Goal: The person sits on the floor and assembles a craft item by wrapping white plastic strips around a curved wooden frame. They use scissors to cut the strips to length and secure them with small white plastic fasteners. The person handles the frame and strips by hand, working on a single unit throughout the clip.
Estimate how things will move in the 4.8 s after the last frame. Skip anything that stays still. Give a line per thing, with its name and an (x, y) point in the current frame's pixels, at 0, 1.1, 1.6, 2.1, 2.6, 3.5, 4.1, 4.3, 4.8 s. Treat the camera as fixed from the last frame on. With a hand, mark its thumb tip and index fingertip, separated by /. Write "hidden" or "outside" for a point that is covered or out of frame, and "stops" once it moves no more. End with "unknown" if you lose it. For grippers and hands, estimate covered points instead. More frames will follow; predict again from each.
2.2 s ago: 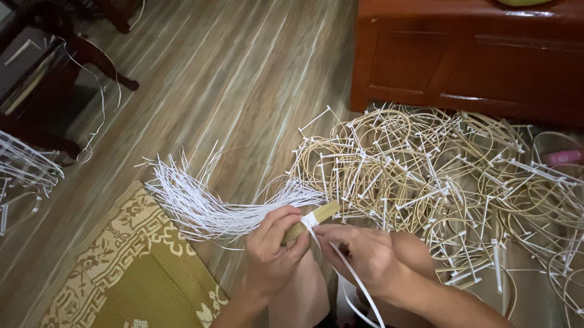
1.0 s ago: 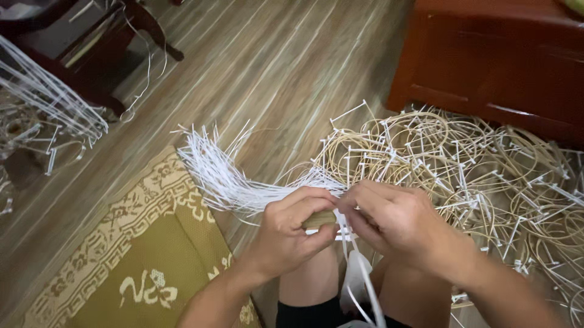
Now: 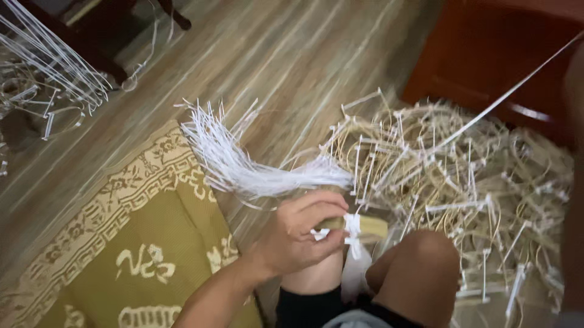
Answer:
curved wooden frame: (351, 225) (355, 210) (344, 208) (334, 211) (332, 215) (342, 222) (347, 222) (345, 215) (352, 217)
white plastic strip: (465, 128) (370, 205) (356, 203) (352, 195) (354, 219) (338, 226) (394, 182) (417, 286) (384, 291)
left hand: (343, 233)/(343, 216) (357, 217)/(358, 200) (350, 211)/(349, 196) (340, 211)/(341, 198) (340, 221)/(343, 205) (331, 220)/(334, 212) (325, 227)/(337, 216) (321, 222)/(328, 205) (321, 223)/(333, 207)
right hand: (543, 13)/(544, 10) (391, 187)/(393, 170) (366, 231)/(365, 213) (348, 217)/(347, 205) (354, 224)/(347, 214) (345, 208)/(335, 207) (364, 199)/(352, 206) (354, 244)/(348, 232) (351, 251)/(347, 231)

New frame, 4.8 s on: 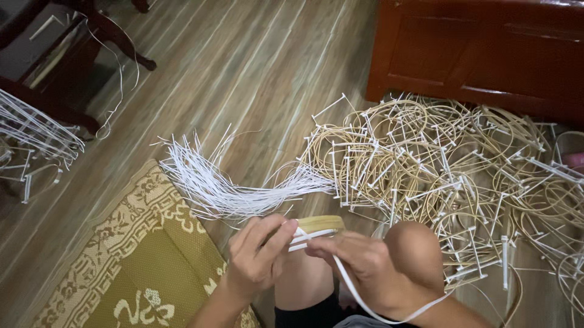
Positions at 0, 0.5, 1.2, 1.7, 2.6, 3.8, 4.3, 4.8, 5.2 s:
curved wooden frame: (315, 225) (316, 223) (312, 221) (302, 223) (308, 224) (282, 199) (282, 202) (281, 204) (273, 211)
white plastic strip: (356, 292) (388, 257) (352, 268) (265, 111) (278, 285) (228, 266) (242, 254) (233, 252) (225, 251)
left hand: (288, 236)/(293, 219) (308, 233)/(296, 213) (308, 229)/(296, 208) (309, 235)/(299, 209) (297, 240)/(297, 234) (99, 281)/(80, 279) (269, 224)/(267, 226) (266, 222)/(263, 223) (261, 234)/(259, 229)
right hand: (321, 258)/(313, 240) (326, 246)/(316, 244) (306, 204)/(291, 206) (308, 228)/(297, 227) (311, 235)/(301, 194) (296, 205)/(294, 190) (289, 209)/(288, 196) (290, 211)/(288, 199) (280, 218)/(280, 212)

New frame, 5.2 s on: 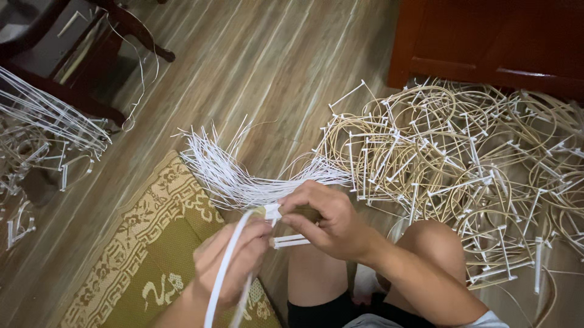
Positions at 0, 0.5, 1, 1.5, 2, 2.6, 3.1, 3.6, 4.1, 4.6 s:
curved wooden frame: (278, 213) (264, 220) (258, 229) (258, 230) (257, 231) (257, 232) (273, 231) (270, 230) (272, 226) (275, 224)
white plastic strip: (228, 255) (203, 266) (191, 275) (193, 274) (205, 279) (220, 275) (265, 266) (281, 225) (229, 161) (226, 187)
left hand: (266, 237)/(262, 233) (256, 234)/(252, 233) (248, 246)/(246, 242) (248, 249)/(247, 243) (251, 259)/(249, 254) (253, 257)/(252, 250) (272, 215)/(275, 217) (189, 152)/(198, 149) (216, 146)/(223, 144) (279, 203)/(283, 203)
right hand: (286, 220)/(285, 214) (279, 227)/(278, 222) (271, 234)/(272, 231) (271, 237)/(272, 235) (269, 238)/(270, 234) (270, 240)/(266, 234) (288, 232)/(288, 230) (297, 234)/(293, 230) stops

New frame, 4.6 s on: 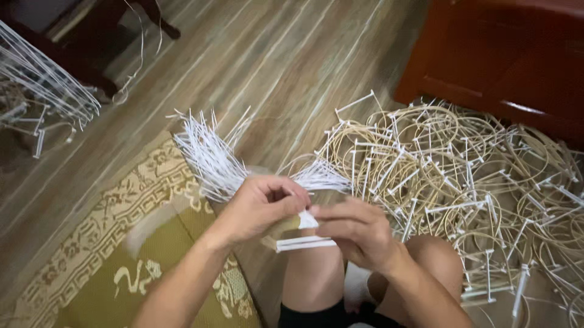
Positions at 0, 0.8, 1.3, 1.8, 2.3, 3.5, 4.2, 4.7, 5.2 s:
curved wooden frame: (297, 223) (307, 207) (331, 206) (318, 213) (317, 214) (238, 211) (297, 235) (307, 194) (306, 177)
white plastic strip: (246, 178) (208, 269) (216, 288) (225, 302) (304, 281) (262, 262) (314, 313) (323, 251) (311, 267)
left hand: (300, 202)/(303, 202) (292, 219)/(297, 209) (302, 235)/(317, 215) (291, 224)/(294, 227) (287, 217)/(288, 235) (303, 218)/(306, 215) (373, 266)/(381, 245) (329, 245)/(325, 245) (260, 223)/(265, 214)
right hand: (320, 235)/(321, 230) (321, 214)/(315, 203) (312, 238)/(303, 242) (300, 238)/(299, 251) (298, 247)/(296, 263) (361, 227)/(353, 205) (373, 270)/(363, 261) (379, 244)/(367, 237) (371, 225)/(361, 215)

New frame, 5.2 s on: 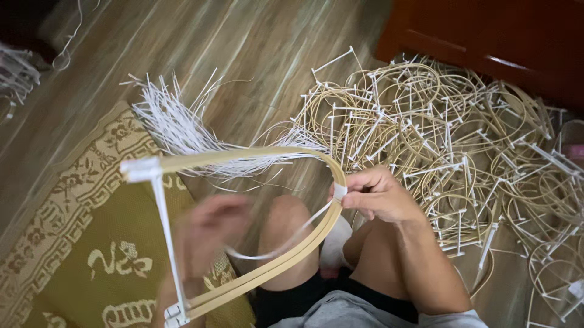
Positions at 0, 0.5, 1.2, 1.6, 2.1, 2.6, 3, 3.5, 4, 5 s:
curved wooden frame: (274, 152) (275, 170) (277, 166) (276, 168) (278, 175) (274, 178) (272, 179) (275, 177) (280, 200) (322, 269)
white plastic strip: (283, 249) (271, 225) (331, 216) (336, 211) (338, 208) (338, 208) (339, 206) (342, 207) (342, 218) (285, 247)
left hand: (225, 206)/(230, 195) (285, 220)/(288, 214) (316, 229)/(315, 225) (324, 229)/(324, 218) (334, 225)/(334, 213) (337, 225)/(331, 220) (335, 222)/(328, 218) (342, 211)/(338, 193) (344, 221)/(343, 209) (324, 246)/(321, 238)
right hand: (346, 201)/(335, 190) (348, 212)/(337, 205) (349, 209)/(339, 201) (350, 209)/(341, 201) (353, 213)/(344, 202) (350, 214)/(341, 204) (350, 214)/(341, 204) (353, 211)/(344, 202) (357, 221)/(344, 211) (374, 263)/(360, 249)

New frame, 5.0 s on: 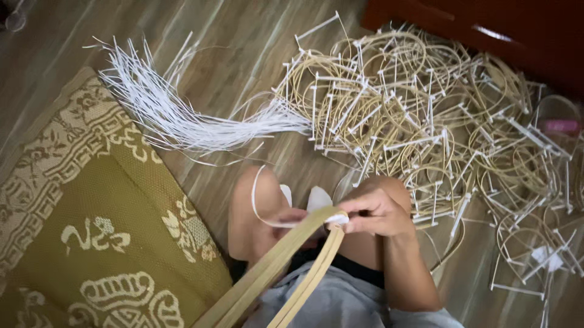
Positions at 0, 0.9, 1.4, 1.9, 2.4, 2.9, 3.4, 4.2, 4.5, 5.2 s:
curved wooden frame: (297, 237) (301, 246) (307, 246) (311, 259) (296, 250) (286, 238) (281, 198) (202, 144) (234, 143) (275, 193)
white plastic strip: (260, 216) (289, 203) (275, 238) (270, 210) (267, 215) (235, 181) (259, 160) (83, 197) (111, 198) (185, 199)
black scissors: hidden hidden hidden hidden hidden hidden hidden (379, 210) (366, 216) hidden
left hand: (300, 215)/(297, 207) (318, 216)/(314, 205) (341, 238)/(340, 233) (346, 235)/(352, 227) (330, 231)/(325, 222) (284, 194)/(277, 191) (196, 186)/(194, 181) (100, 213)/(111, 241) (140, 183)/(148, 202) (198, 234)/(216, 242)
right hand: (349, 230)/(335, 217) (341, 236)/(329, 221) (343, 235)/(331, 220) (338, 236)/(329, 218) (319, 233)/(312, 213) (320, 226)/(313, 211) (326, 201)/(317, 189) (379, 169)/(376, 159) (354, 227)/(364, 220) (354, 225)/(360, 228)

